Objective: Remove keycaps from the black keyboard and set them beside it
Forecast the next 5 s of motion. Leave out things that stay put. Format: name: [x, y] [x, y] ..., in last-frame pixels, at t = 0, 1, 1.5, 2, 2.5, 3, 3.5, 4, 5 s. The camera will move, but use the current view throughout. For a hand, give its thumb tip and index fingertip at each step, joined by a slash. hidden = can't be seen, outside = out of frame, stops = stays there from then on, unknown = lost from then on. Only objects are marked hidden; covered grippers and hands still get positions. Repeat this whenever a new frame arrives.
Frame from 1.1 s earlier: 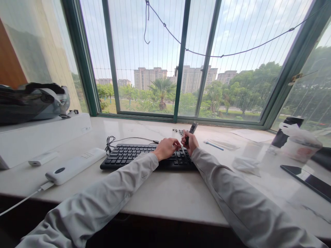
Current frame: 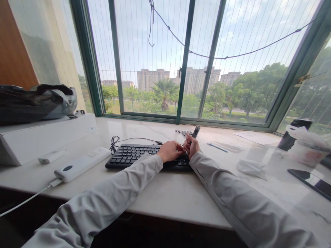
black pen-shaped prying tool: [194, 136] [191, 138] [191, 139] [186, 141] [181, 144] [182, 144] [185, 144] [193, 140] [197, 141]
black keycap: hidden hidden hidden [181, 144] [180, 140] [180, 136] [181, 137] [177, 140] [163, 138]
left hand: [185, 152]/[183, 152] [185, 153]/[182, 152] [184, 153]/[182, 153] [182, 145]/[180, 145] [176, 144]/[179, 141] [180, 138]/[179, 137] [180, 140]/[182, 137] [176, 143]/[177, 140] [164, 139]/[163, 138]
right hand: [186, 132]/[190, 142] [181, 136]/[189, 144] [179, 137]/[187, 146] unknown

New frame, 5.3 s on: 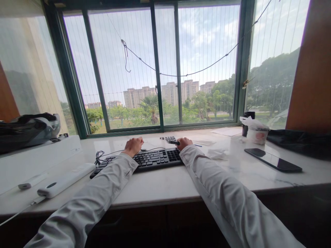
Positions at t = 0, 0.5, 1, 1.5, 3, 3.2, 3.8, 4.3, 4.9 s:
black pen-shaped prying tool: [175, 143] [172, 143] [176, 140] [175, 140] [177, 140] [177, 139] [178, 138] [176, 135] [172, 139]
black keycap: [142, 141] [139, 141] [146, 141] [162, 137] hidden hidden hidden hidden hidden
left hand: [143, 143]/[143, 143] [140, 143]/[142, 140] [147, 142]/[148, 140] [162, 138]/[161, 138] [164, 139]/[163, 140] [163, 137]/[162, 137] [163, 145]/[163, 145] [164, 149]/[165, 149] [164, 151]/[164, 152]
right hand: [177, 145]/[176, 144] [175, 146]/[175, 145] [179, 144]/[179, 143] [179, 144]/[179, 143] [180, 141]/[180, 141] [180, 141]/[180, 141] [180, 138]/[179, 138] [167, 134]/[168, 139] [163, 138]/[165, 141]

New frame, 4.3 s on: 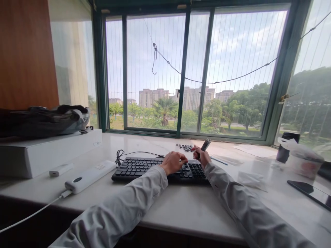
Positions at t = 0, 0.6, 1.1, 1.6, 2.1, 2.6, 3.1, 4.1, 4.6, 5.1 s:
black pen-shaped prying tool: [203, 148] [197, 151] stops
left hand: [188, 161]/[188, 161] [187, 163]/[187, 164] [187, 163]/[184, 166] [185, 163]/[187, 166] [188, 165]/[190, 169] [188, 171]/[187, 168] stops
right hand: [193, 145]/[192, 150] [187, 148]/[189, 152] stops

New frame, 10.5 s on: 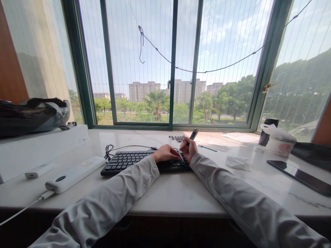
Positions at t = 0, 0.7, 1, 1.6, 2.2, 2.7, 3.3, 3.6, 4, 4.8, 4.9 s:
black pen-shaped prying tool: [191, 138] [190, 141] [188, 140] [187, 140] [185, 140] [186, 141] [184, 142] [183, 141] [183, 141] [191, 138] [188, 140]
left hand: [181, 159]/[180, 157] [179, 159]/[180, 157] [179, 158]/[179, 156] [181, 160]/[179, 156] [180, 159]/[177, 156] [181, 159]/[177, 156] [179, 160]/[177, 156] [179, 160]/[177, 156] [179, 160]/[176, 156] [179, 152]/[176, 151] [178, 150]/[174, 149]
right hand: [182, 136]/[187, 142] [182, 138]/[185, 144] [180, 138]/[184, 145] [178, 139]/[183, 144] [177, 138]/[183, 146] [177, 141]/[184, 147] [175, 145]/[183, 149] [174, 146]/[180, 150] [174, 146]/[181, 150] [182, 137]/[187, 144] [180, 140]/[185, 146]

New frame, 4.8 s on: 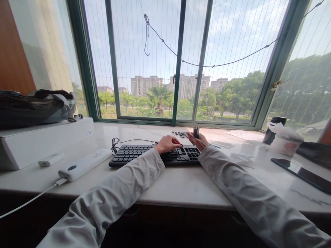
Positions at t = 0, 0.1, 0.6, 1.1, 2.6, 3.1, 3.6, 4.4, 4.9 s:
black pen-shaped prying tool: [197, 134] [194, 136] [189, 139] [189, 139] [193, 138] [197, 141] [197, 140] [195, 135] [194, 135]
black keycap: [182, 146] [181, 145] [182, 140] [182, 141] [173, 135] [180, 134] hidden hidden hidden
left hand: [184, 147]/[180, 146] [183, 145]/[179, 145] [182, 141]/[182, 139] [182, 144]/[182, 140] [174, 136]/[173, 135] [180, 136]/[179, 136] unknown
right hand: [188, 133]/[192, 140] [186, 136]/[190, 142] [183, 140]/[185, 143] [183, 140]/[183, 144] [197, 142]/[197, 139] [199, 145]/[200, 143] [198, 144]/[199, 142] [200, 136]/[199, 136] [194, 136]/[194, 137]

